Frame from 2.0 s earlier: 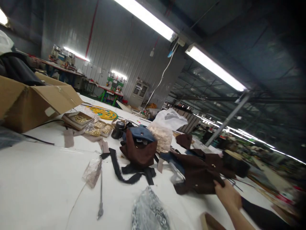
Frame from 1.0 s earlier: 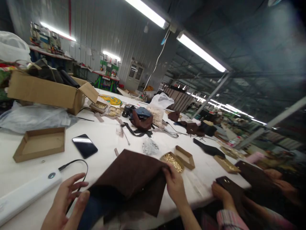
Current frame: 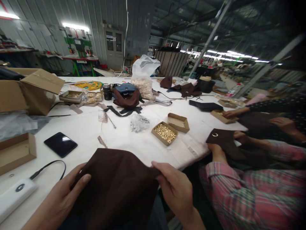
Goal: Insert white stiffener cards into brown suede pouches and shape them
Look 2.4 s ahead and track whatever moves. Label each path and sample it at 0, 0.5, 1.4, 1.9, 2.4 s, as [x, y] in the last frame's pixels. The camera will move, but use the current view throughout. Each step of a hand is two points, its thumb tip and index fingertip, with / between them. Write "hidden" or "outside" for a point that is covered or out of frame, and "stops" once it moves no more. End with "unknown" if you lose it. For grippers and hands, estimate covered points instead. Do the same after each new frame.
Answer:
brown suede pouch with blue lining: [119, 188] [129, 184] [125, 185] [131, 164] [137, 152]
left hand: [90, 178]/[90, 165] [125, 208]/[122, 149] [114, 174]/[116, 179] [112, 141]/[113, 134] [105, 139]/[109, 132]

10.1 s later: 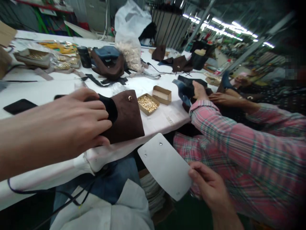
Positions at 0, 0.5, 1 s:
white stiffener card: [165, 166] [110, 30] [94, 94]
right hand: [189, 171]/[189, 170] [128, 63]/[133, 62] [102, 97]/[108, 97]

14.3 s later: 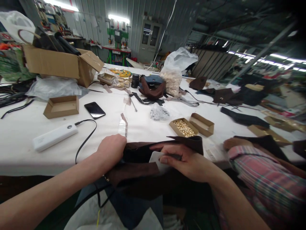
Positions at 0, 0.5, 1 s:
brown suede pouch with blue lining: [151, 176] [149, 176] [146, 181]
left hand: [119, 151]/[122, 150] [129, 147]/[130, 134] [125, 183]/[139, 181]
right hand: [160, 159]/[159, 163] [160, 162]/[162, 168] [160, 148]/[163, 154]

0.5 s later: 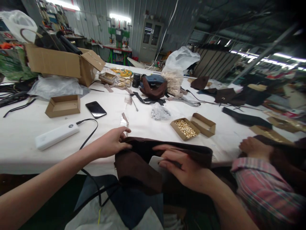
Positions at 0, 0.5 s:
left hand: [130, 146]/[131, 134] [126, 182]/[140, 180]
right hand: [162, 161]/[163, 167] [161, 147]/[164, 153]

